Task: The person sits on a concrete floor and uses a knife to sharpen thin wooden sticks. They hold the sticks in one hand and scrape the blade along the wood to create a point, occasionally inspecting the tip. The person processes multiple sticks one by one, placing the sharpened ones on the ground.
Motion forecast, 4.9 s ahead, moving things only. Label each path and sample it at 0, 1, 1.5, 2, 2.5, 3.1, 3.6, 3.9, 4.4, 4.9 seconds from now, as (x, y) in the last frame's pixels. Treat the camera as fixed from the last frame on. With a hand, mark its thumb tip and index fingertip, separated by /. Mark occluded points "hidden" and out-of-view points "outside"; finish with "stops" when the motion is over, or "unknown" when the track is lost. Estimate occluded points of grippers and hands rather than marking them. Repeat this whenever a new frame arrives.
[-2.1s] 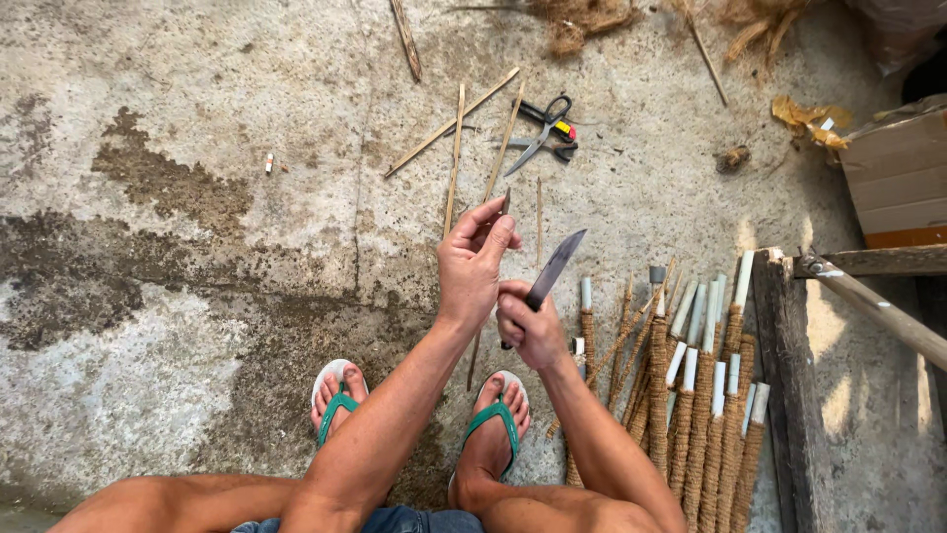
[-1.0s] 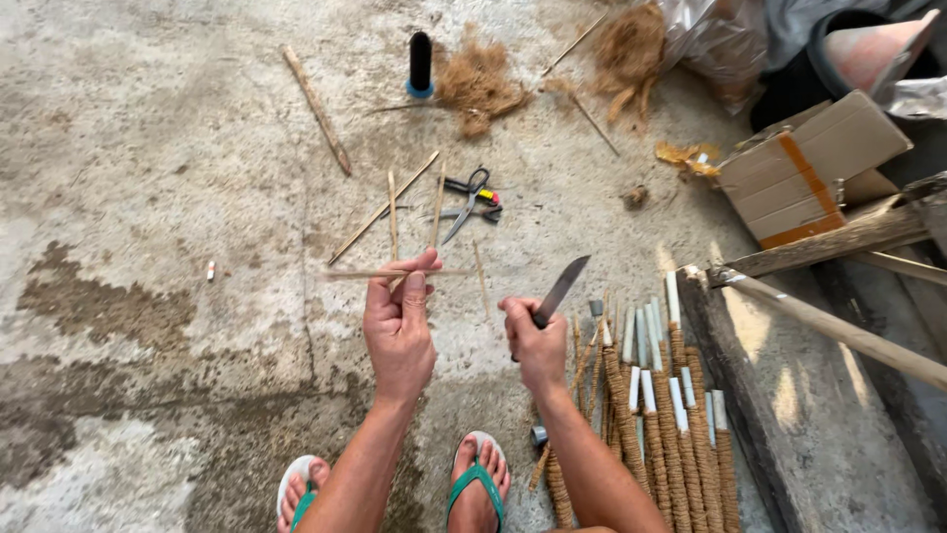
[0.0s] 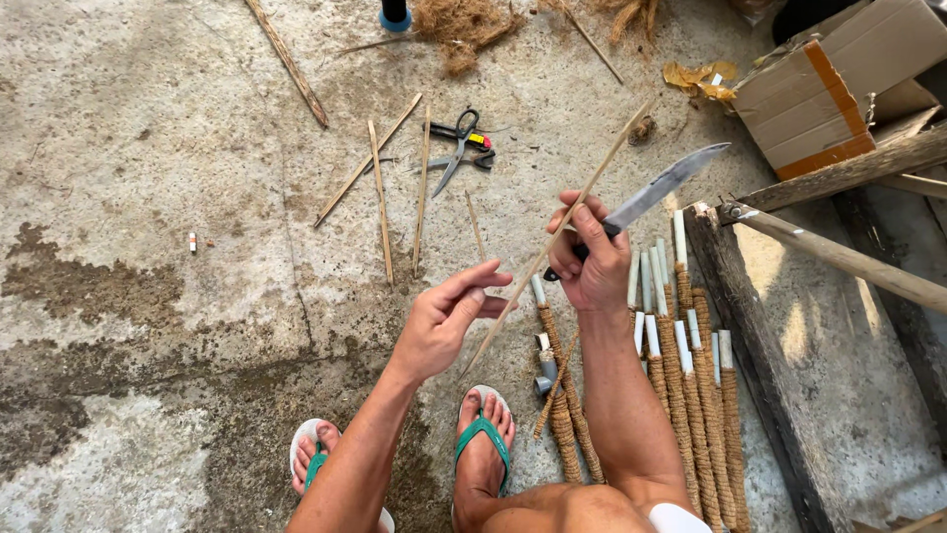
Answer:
knife with black handle: (633, 207) (559, 181) (568, 167) (577, 236) (600, 205) (548, 229) (621, 169) (590, 210) (537, 253) (511, 254)
thin wooden stick: (556, 237) (526, 221) (551, 236) (566, 218) (539, 209) (540, 212) (553, 228) (532, 210) (488, 283) (451, 210)
left hand: (485, 297)/(501, 263) (506, 296)/(512, 277) (520, 308)/(525, 289) (529, 306)/(527, 280) (515, 302)/(517, 272) (515, 311)/(525, 281) (519, 314)/(529, 286) (510, 304)/(514, 272) (474, 288)/(490, 273) (464, 276)/(472, 264)
right hand: (584, 212)/(567, 199) (564, 183)/(570, 206) (581, 163)/(586, 189) (557, 216)/(561, 240) (563, 215)/(566, 244) (530, 225)/(548, 241) (606, 167)/(605, 186) (558, 213)/(563, 238) (527, 256)/(520, 235) (474, 281)/(471, 275)

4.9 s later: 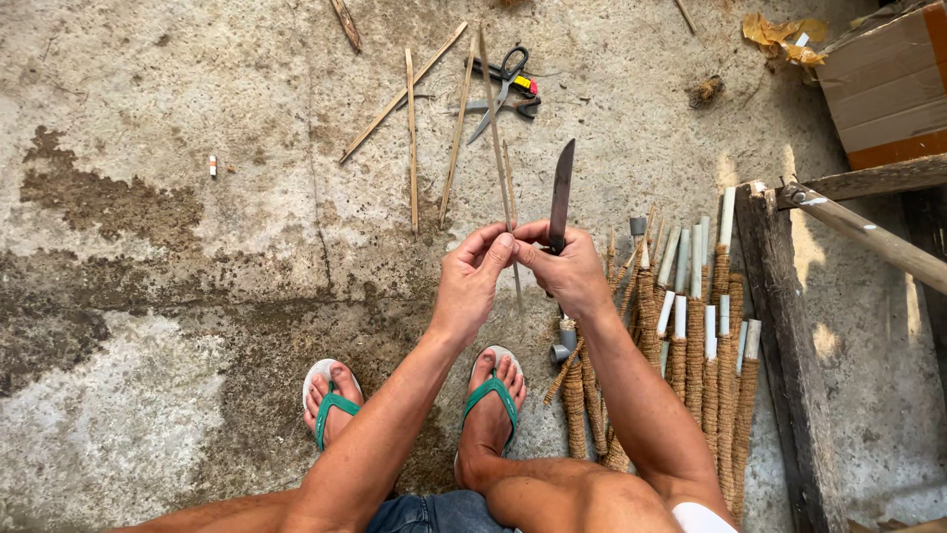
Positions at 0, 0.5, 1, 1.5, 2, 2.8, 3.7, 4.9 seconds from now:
knife with black handle: (558, 222) (547, 225) (525, 209) (550, 183) (545, 191) (570, 166) (535, 211) (606, 206)
thin wooden stick: (500, 166) (508, 223) (517, 225) (528, 246) (527, 240) (543, 249) (518, 248) (529, 251)
left hand: (505, 239)/(514, 228) (501, 237)/(514, 241) (512, 251)/(520, 257) (522, 259)/(528, 266) (520, 252)/(526, 260) (536, 269)/(544, 277) (521, 263)/(523, 270) (524, 260)/(531, 267)
right hand: (515, 246)/(512, 239) (537, 222)/(555, 241) (536, 196)/(546, 215) (552, 180)/(561, 208) (554, 191)/(556, 211) (594, 162)/(594, 182) (551, 203)/(556, 226) (569, 209)/(554, 209)

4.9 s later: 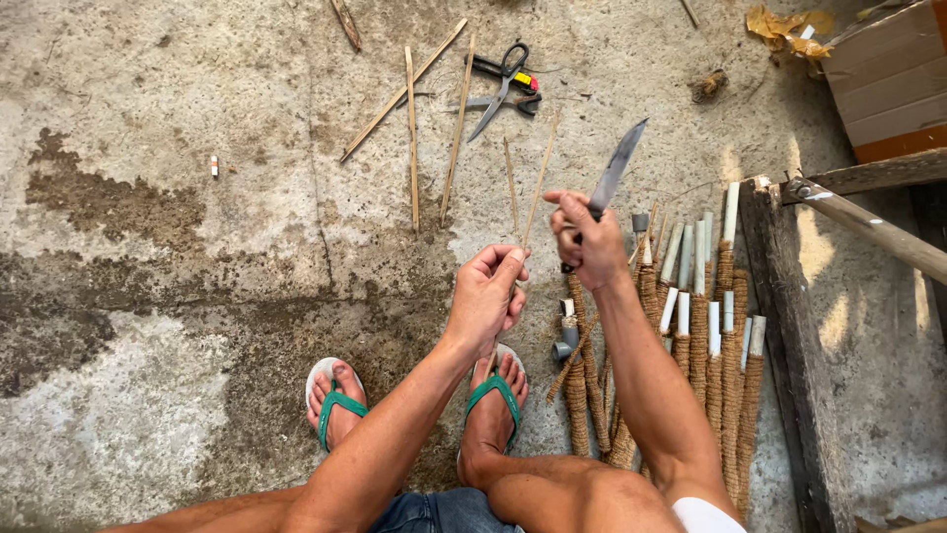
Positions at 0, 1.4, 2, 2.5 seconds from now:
knife with black handle: (604, 195) (556, 183) (626, 144) (585, 212)
thin wooden stick: (525, 243) (528, 242) (538, 241) (505, 272)
left hand: (519, 252)/(527, 259) (520, 255)/(530, 242) (525, 259)/(537, 250) (503, 248)/(518, 238)
right hand: (566, 199)/(551, 200) (562, 185)/(566, 210) (607, 160)/(608, 182) (545, 217)/(542, 197)

